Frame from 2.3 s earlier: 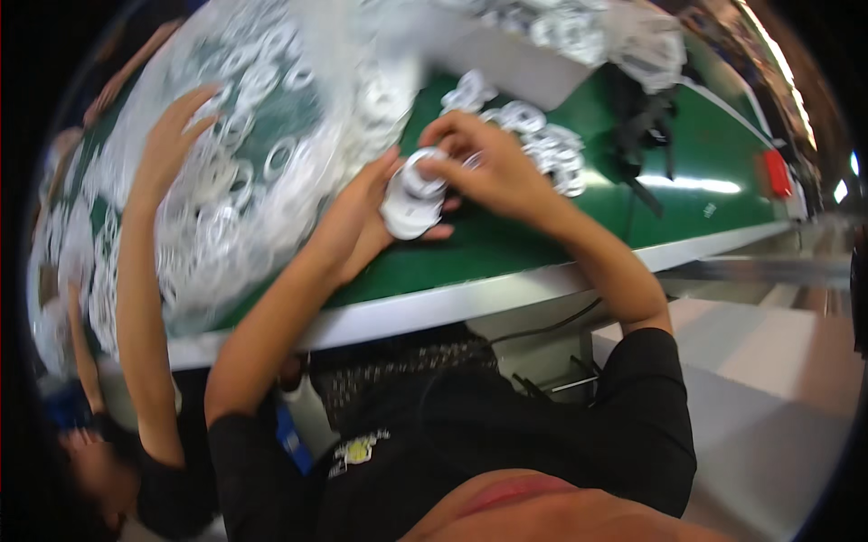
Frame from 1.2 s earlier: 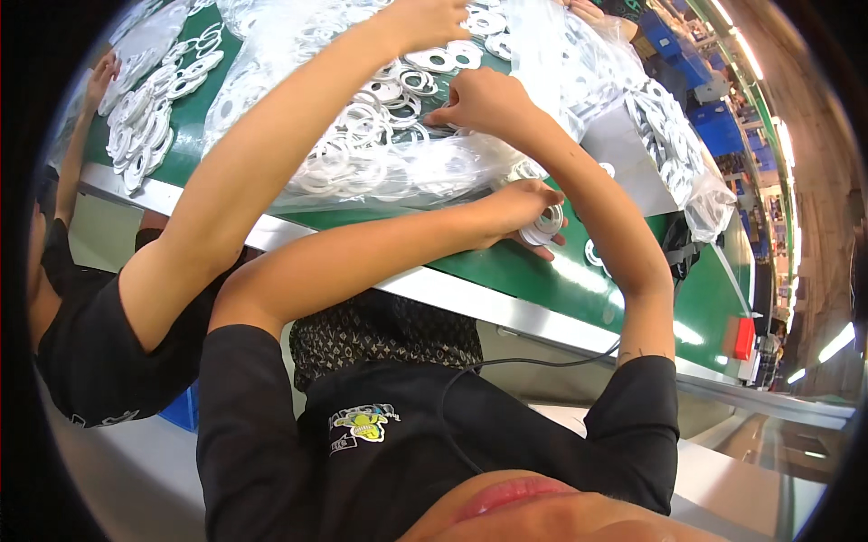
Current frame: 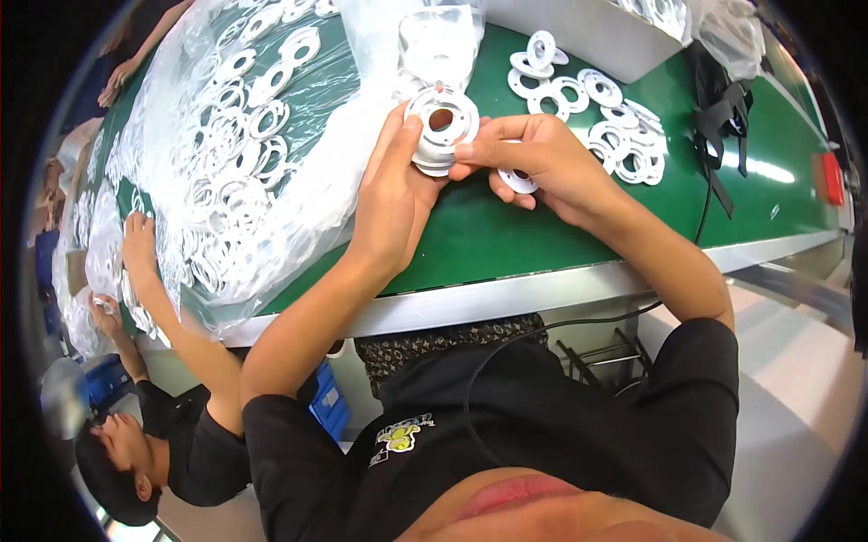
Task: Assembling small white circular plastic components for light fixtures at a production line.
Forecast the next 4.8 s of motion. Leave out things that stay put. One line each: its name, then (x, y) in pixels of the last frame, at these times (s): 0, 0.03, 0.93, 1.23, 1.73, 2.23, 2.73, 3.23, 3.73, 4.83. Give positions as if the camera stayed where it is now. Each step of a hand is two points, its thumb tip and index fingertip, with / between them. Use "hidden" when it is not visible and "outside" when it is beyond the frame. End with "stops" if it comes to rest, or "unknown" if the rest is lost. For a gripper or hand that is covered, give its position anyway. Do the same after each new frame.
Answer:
white plastic round housing: (438, 138) (439, 139) (462, 171) (463, 171) (466, 180) (469, 178) (446, 121) (467, 161) (467, 110) (473, 143)
thin white plastic ring: (442, 119) (442, 122) (467, 157) (469, 160) (471, 171) (474, 171) hidden hidden hidden hidden
small white perforated disc: (517, 178) (517, 179) (532, 124) (532, 125) (529, 130) (526, 135) (523, 141) (524, 147) (524, 143) (543, 155)
left hand: (411, 113)/(447, 98) (409, 113)/(446, 98) (472, 144)/(480, 149) (460, 138)/(478, 154) (452, 141)/(477, 161) (454, 140)/(475, 166) (418, 106)/(429, 98) (460, 144)/(468, 117) (421, 109)/(437, 96) (419, 111)/(448, 111)
right hand: (466, 144)/(471, 167) (464, 146)/(473, 173) (486, 133)/(481, 130) (485, 138)/(490, 143) (484, 151)/(488, 154) (487, 146)/(497, 157) (480, 147)/(487, 147) (480, 158)/(482, 151) (490, 126)/(483, 131) (495, 156)/(496, 161)

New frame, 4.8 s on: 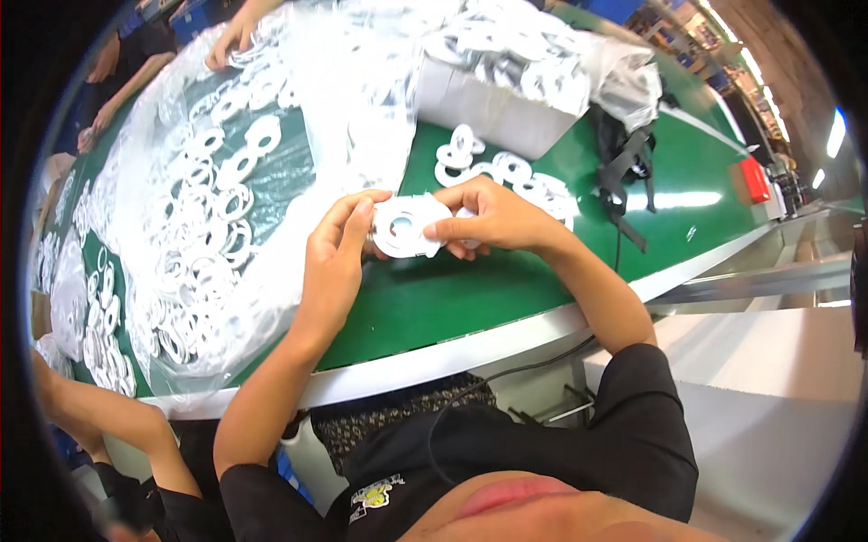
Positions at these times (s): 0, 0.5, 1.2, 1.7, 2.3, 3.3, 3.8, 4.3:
small white perforated disc: (468, 230) (501, 142) (456, 160) (437, 164) (372, 242) (397, 240) (416, 244) (423, 247)
white plastic round housing: hidden hidden (248, 154) (240, 149) (372, 255) (398, 250) (416, 250) (424, 252)
left hand: (366, 201)/(388, 199) (402, 212)/(416, 207) (251, 166)/(239, 149) (248, 166)/(227, 119) (343, 202)/(392, 205) (387, 213)/(415, 214) (408, 196)/(431, 218) (423, 201)/(442, 224)
right hand: (428, 236)/(429, 240) (486, 114)/(459, 113) (451, 151)/(438, 141) (447, 156)/(427, 148) (428, 199)/(399, 175) (435, 166)/(419, 123) (217, 181)/(205, 150) (174, 149)/(174, 147)

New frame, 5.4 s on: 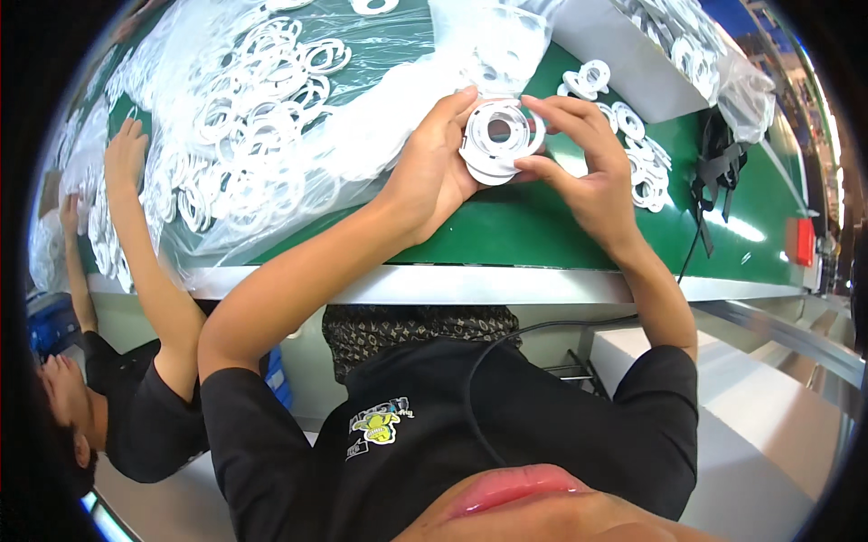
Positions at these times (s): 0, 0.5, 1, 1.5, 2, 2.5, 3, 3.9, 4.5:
white plastic round housing: (495, 146) (493, 144) (499, 146) (511, 168) (515, 185) (520, 190) (520, 185) (525, 189) (531, 188)
thin white plastic ring: (507, 130) (502, 127) (509, 131) (517, 162) (518, 181) (524, 185) (526, 178) (528, 183) (535, 181)
left hand: (466, 90)/(516, 108) (485, 102)/(516, 113) (498, 114)/(516, 126) (515, 136)/(517, 160) (517, 153)/(507, 176) (527, 158)/(517, 181) (519, 148)/(503, 169) (534, 154)/(521, 176) (537, 153)/(524, 181)
right hand: (525, 164)/(527, 106) (514, 165)/(516, 109) (525, 156)/(527, 101) (537, 148)/(536, 144) (534, 163)/(534, 172) (537, 161)/(545, 176) (536, 155)/(546, 174) (540, 160)/(555, 179) (546, 154)/(553, 180)

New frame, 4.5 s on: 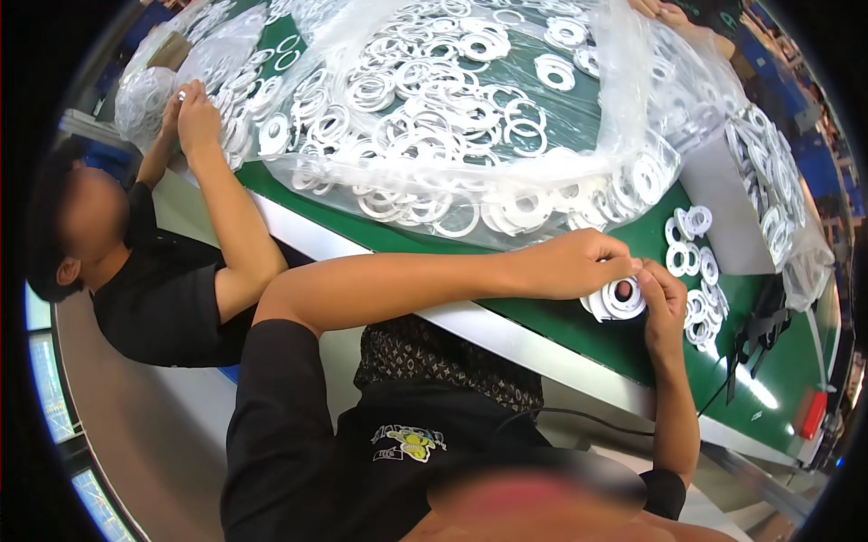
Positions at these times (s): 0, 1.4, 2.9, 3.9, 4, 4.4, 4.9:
white plastic round housing: (617, 295) (614, 272) (641, 273) (628, 290) stops
left hand: (636, 269)/(614, 288) (637, 262)/(620, 270) (645, 262)/(639, 271) (633, 259)/(628, 269) (637, 271)/(634, 279) stops
right hand: (639, 272)/(635, 296) (633, 269)/(629, 284) (655, 267)/(647, 264) (643, 285)/(624, 282) (646, 286)/(626, 282) (653, 279)/(637, 287) (652, 278)/(625, 284)

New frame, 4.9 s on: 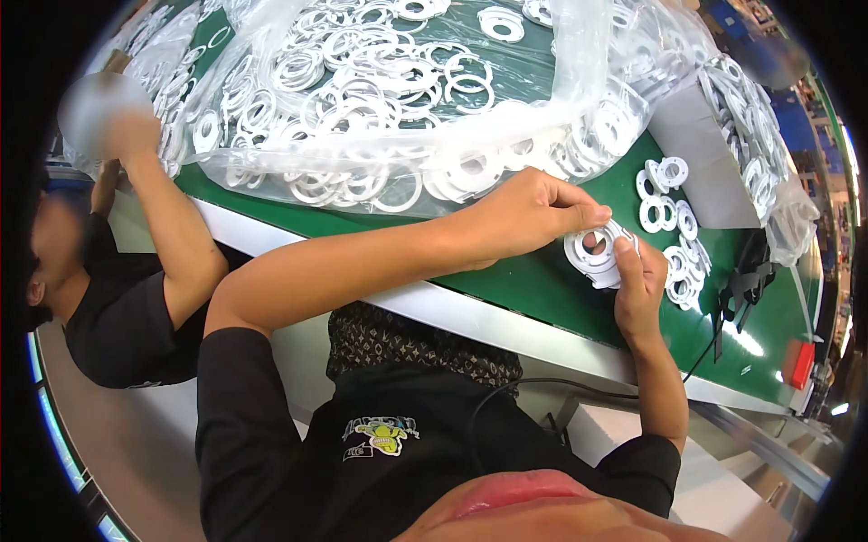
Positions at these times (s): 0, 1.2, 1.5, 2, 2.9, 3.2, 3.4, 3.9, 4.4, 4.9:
white plastic round housing: (599, 252) (608, 234) (605, 230) (585, 239) (591, 236) (598, 234) (595, 238) stops
left hand: (611, 219)/(605, 234) (588, 245)/(612, 229) (598, 222)/(598, 219) (594, 218)/(591, 226) (599, 200)/(592, 216) (603, 207)/(606, 213) (597, 226)/(603, 223) (587, 243)/(595, 227) (573, 250)/(600, 220) (595, 233)/(599, 219)
right hand: (624, 239)/(593, 245) (606, 237)/(597, 202) (609, 228)/(590, 207) (602, 234)/(595, 237) (610, 226)/(596, 230) (610, 231)/(600, 227) (599, 245)/(606, 231) (603, 237)/(614, 231) (610, 234)/(615, 224) (604, 238)/(620, 225)

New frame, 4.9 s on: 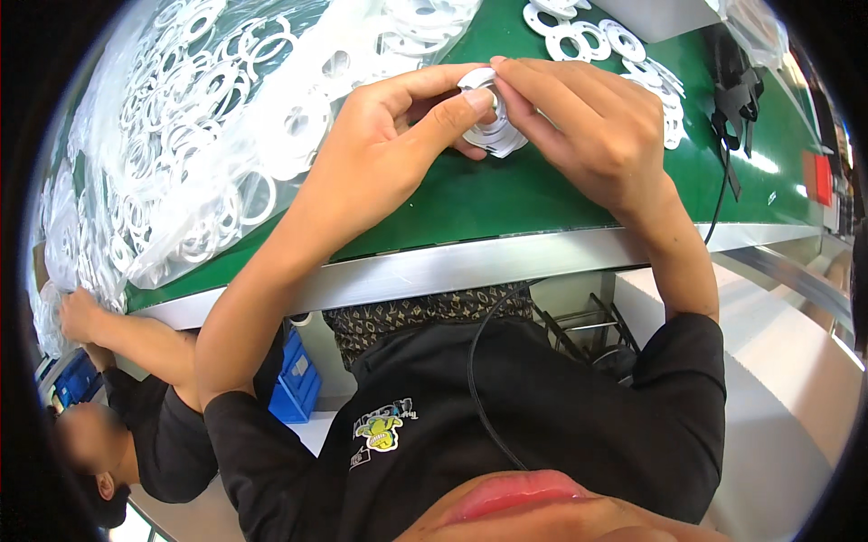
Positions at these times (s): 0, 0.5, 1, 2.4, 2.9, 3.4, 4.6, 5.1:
white plastic round housing: (491, 115) (492, 120) (496, 128) (472, 71) (485, 112) (496, 117) (488, 84) (483, 87)
left hand: (482, 104)/(494, 83) (487, 101)/(497, 82) (472, 99)/(494, 97) (440, 55)/(438, 58) (473, 100)/(462, 110) (480, 106)/(478, 119) (485, 117)/(471, 76) (474, 105)/(464, 68)
right hand: (512, 101)/(517, 77) (522, 110)/(516, 78) (486, 108)/(508, 117) (502, 93)/(491, 54) (499, 118)/(495, 120) (497, 117)/(485, 110) (495, 151)/(520, 2) (508, 125)/(503, 16)

